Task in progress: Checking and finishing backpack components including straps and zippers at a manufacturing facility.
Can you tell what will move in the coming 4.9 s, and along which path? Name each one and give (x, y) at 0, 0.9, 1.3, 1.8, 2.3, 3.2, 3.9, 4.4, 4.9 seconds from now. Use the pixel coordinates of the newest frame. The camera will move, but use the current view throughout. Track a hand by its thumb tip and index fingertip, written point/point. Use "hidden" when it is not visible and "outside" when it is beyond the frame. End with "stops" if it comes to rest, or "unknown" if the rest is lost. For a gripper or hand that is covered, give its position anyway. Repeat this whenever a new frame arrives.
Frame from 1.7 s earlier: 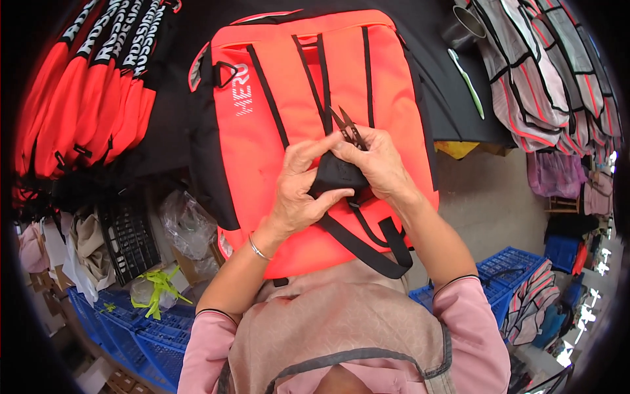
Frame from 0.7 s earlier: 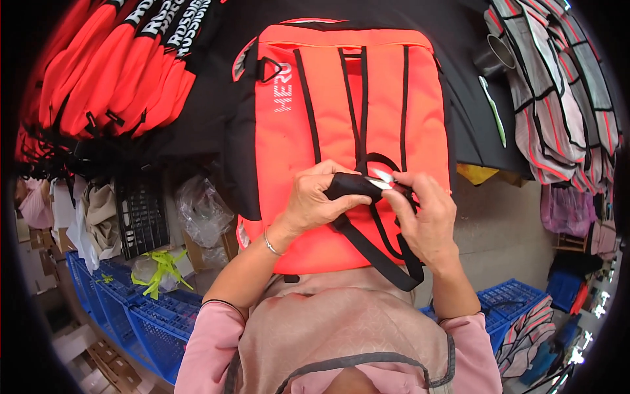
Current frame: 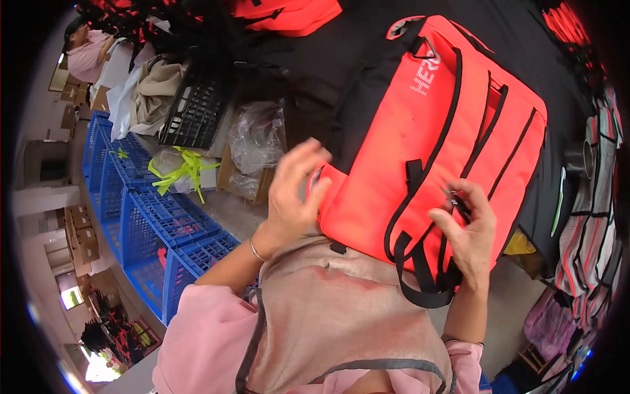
neon red backpack with black trim: (438, 153) (452, 143) (446, 139) (452, 140) (444, 141) (440, 146) (435, 145) (439, 143) (443, 138)
black thread snips with orange cord: (458, 204) (425, 190) (426, 193) (424, 192) (423, 192) (432, 184) (429, 184) (405, 120) (386, 120)
left hand: (334, 193)/(326, 161) (350, 190)/(326, 167) (374, 95)/(362, 79) (384, 117)/(383, 83) (364, 89)/(367, 78) (355, 181)/(348, 159) (350, 133)/(348, 112) (356, 125)/(354, 108) (334, 128)/(340, 131)
right hand: (429, 211)/(448, 187) (407, 186)/(410, 182) (408, 185)/(411, 183) (405, 185)/(407, 183) (404, 184)/(407, 183) (415, 178)/(416, 177) (413, 178)/(414, 177) (381, 120)/(390, 122) (362, 121)/(380, 123)

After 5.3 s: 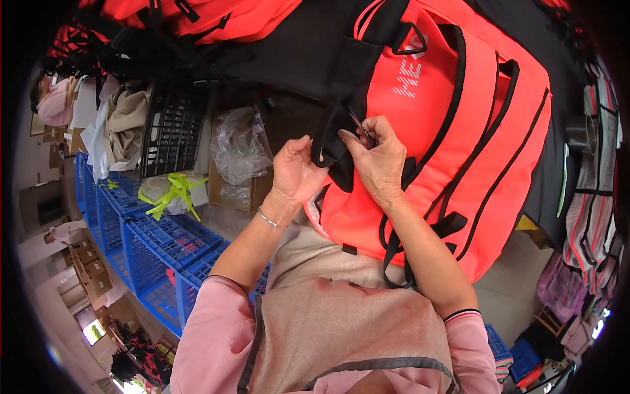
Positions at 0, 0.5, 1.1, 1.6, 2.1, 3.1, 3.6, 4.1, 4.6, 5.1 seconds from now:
neon red backpack with black trim: (438, 138) (433, 140) (439, 151) (434, 149) (411, 134) (401, 128) (403, 126) (409, 116) (443, 120) (411, 112)
black thread snips with orange cord: (362, 131) (378, 133) (374, 125) (418, 140) (550, 137) (551, 130) stops
green and white toothbrush: (563, 179) (563, 179) (563, 179) (563, 179) (563, 179) (598, 148) (584, 139) (590, 156) (595, 166) (548, 116)
left hand: (300, 135)/(316, 137) (339, 165)/(331, 152) (336, 171)/(323, 170) (305, 160)/(303, 151) (279, 144)/(278, 140) (271, 138)/(274, 140) (259, 174)/(266, 150) (269, 173)/(268, 134) (382, 64)/(369, 30) (473, 132)/(484, 96)
right hand: (345, 134)/(364, 132) (353, 129)/(366, 130) (348, 129)/(371, 121) (396, 135)/(416, 124) (551, 136)/(553, 135) (599, 160)/(598, 162) (593, 140)/(591, 140) (597, 165)/(597, 167) (594, 184)/(594, 182) (556, 142)/(558, 133)

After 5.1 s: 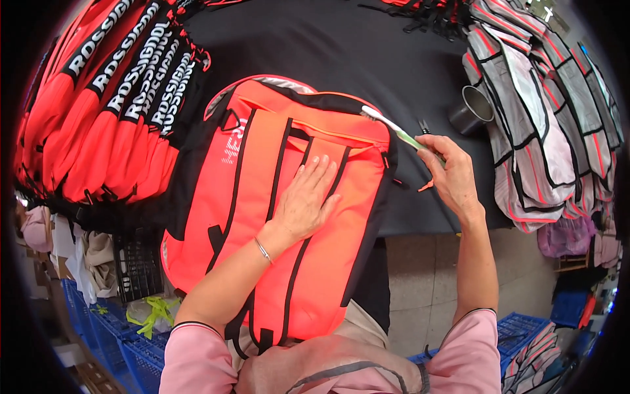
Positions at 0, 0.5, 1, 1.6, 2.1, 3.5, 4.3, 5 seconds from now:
green and white toothbrush: (402, 134) (339, 136) (352, 141) (339, 136) (338, 132) (297, 121) (323, 130) (293, 121)
right hand: (421, 152)/(421, 141) (363, 141)/(366, 139) (380, 147)/(383, 147) (366, 142)/(367, 142) (359, 139)/(362, 139) (320, 122)/(322, 119) (352, 135)/(354, 132) (321, 123)/(322, 120)

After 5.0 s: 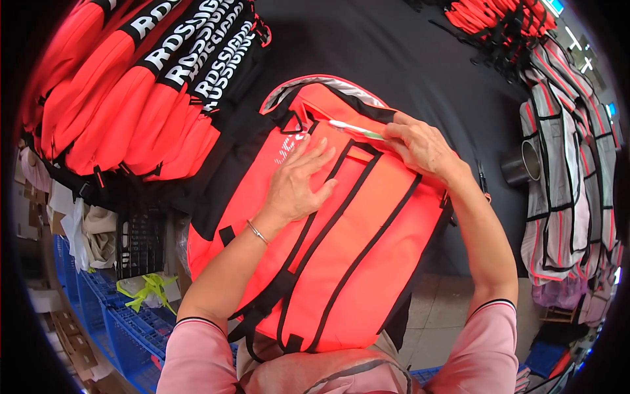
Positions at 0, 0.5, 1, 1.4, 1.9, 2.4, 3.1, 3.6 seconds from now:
neon red backpack with black trim: (323, 217) (323, 217) (323, 217) (340, 218) (341, 232) (341, 246) (329, 250) (333, 243)
green and white toothbrush: (364, 132) (481, 176) (500, 211) stops
left hand: (333, 183)/(333, 150) (302, 167)/(296, 137) (323, 141)/(313, 129) (327, 120)/(322, 116) (319, 143)/(313, 141) (225, 286)/(206, 256) (255, 295)/(227, 262) (207, 234)/(200, 214)
right hand: (394, 143)/(395, 140) (489, 202)/(491, 196) (502, 231)/(513, 219) (498, 232)/(505, 220) (489, 244)/(494, 232) (437, 292)/(436, 285) (370, 341)/(362, 334) (460, 259)/(458, 253)

